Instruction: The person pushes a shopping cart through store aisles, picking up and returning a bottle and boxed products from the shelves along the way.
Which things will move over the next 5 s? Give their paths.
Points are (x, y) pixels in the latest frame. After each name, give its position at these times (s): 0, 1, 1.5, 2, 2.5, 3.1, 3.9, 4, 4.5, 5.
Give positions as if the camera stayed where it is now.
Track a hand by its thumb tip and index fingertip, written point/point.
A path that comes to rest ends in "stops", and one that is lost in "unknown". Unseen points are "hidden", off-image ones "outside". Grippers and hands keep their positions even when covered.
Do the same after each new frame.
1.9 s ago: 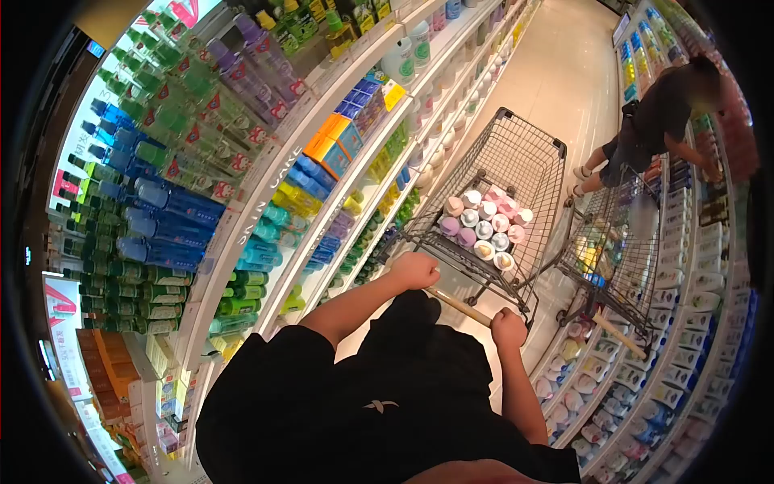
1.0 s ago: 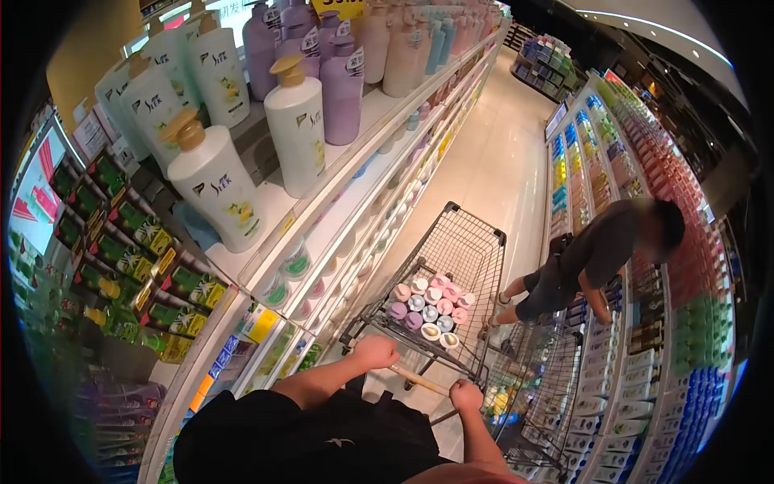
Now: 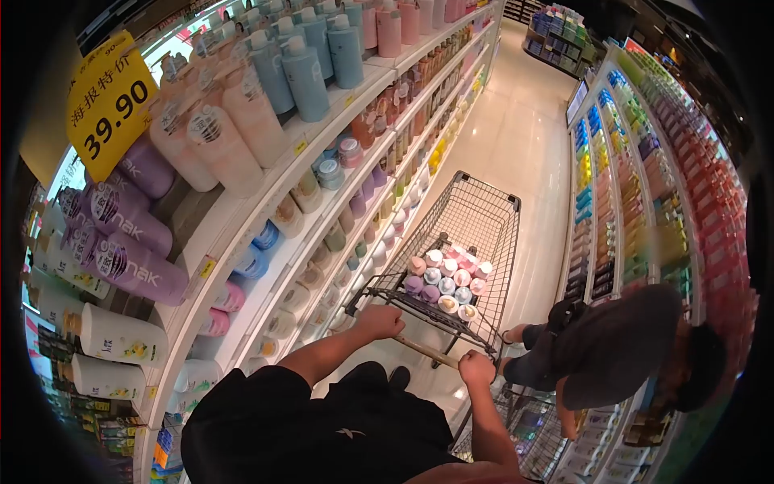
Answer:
wire shopping cart with bottles: (450, 269) (498, 159) (508, 133) (517, 114) (519, 99) (531, 79) (538, 63) (537, 61) (536, 55) (539, 55)
left hand: (400, 322)/(392, 322) (473, 188)/(465, 193) (485, 158)/(479, 161) (501, 129)/(496, 132) (512, 107)/(507, 110) (524, 87)/(521, 88) (531, 69)/(527, 71) (530, 66)/(527, 69) (533, 61)/(529, 64) (540, 63)/(537, 66)
right hand: (468, 356)/(467, 358) (526, 221)/(524, 228) (532, 178)/(532, 185) (542, 150)/(540, 156) (546, 126)/(546, 131) (554, 102)/(554, 106) (555, 80)/(555, 83) (554, 78)/(554, 81) (554, 71)/(554, 75) (558, 70)/(559, 73)

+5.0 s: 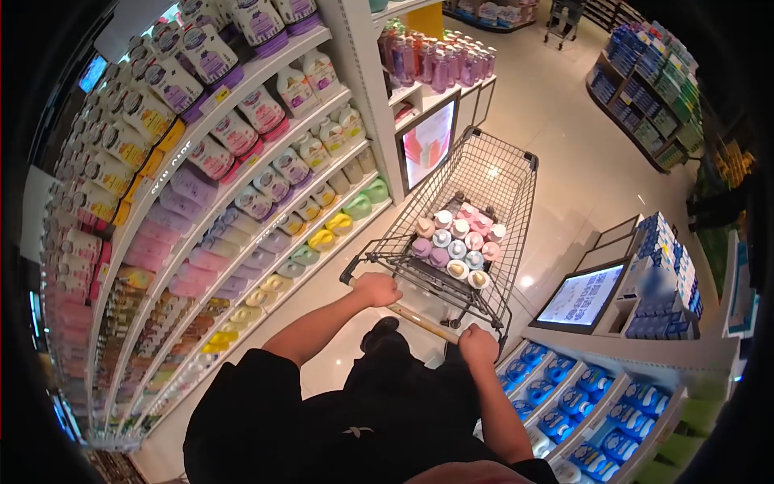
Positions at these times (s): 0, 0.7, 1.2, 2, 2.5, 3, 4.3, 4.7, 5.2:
wire shopping cart with bottles: (462, 227) (444, 263) (400, 300) (323, 351) (274, 370) (240, 379) (187, 402) (175, 414) (159, 412)
left hand: (397, 294)/(386, 297) (416, 366)/(407, 373) (419, 407)/(415, 414) (400, 414)/(404, 420) (362, 399)/(372, 404) (316, 385)/(327, 389) (234, 420)/(243, 422) (213, 431)/(220, 434) (191, 436)/(199, 439)
right hand: (469, 330)/(469, 334) (496, 353)/(501, 354) (488, 365)/(493, 363) (417, 347)/(422, 343) (341, 328)/(344, 323) (283, 317)/(285, 314) (193, 356)/(197, 352) (177, 373)/(182, 368) (162, 382)/(166, 379)

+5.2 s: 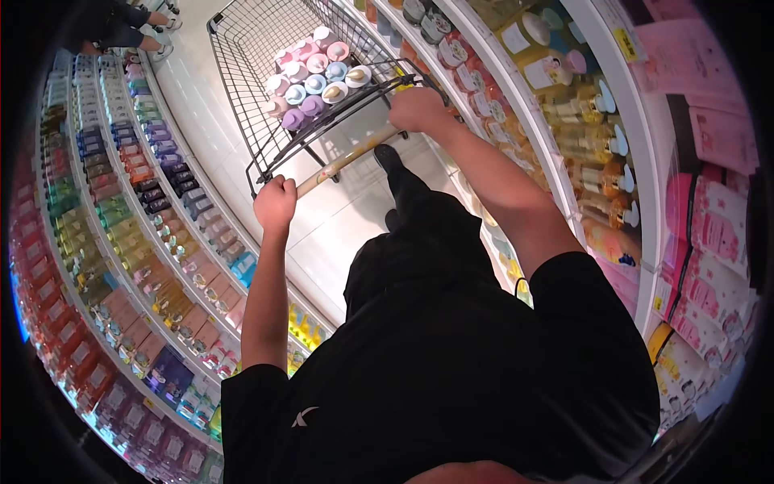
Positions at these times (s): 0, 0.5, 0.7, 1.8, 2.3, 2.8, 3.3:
wire shopping cart with bottles: (306, 70) (261, 13) outside outside outside outside outside
left hand: (286, 180)/(285, 191) (244, 119)/(243, 130) (226, 92)/(224, 102) (182, 15)/(180, 23) outside/(163, 5) outside outside
right hand: (399, 112)/(402, 112) (352, 51)/(359, 56) (328, 26)/(334, 32) outside outside outside outside

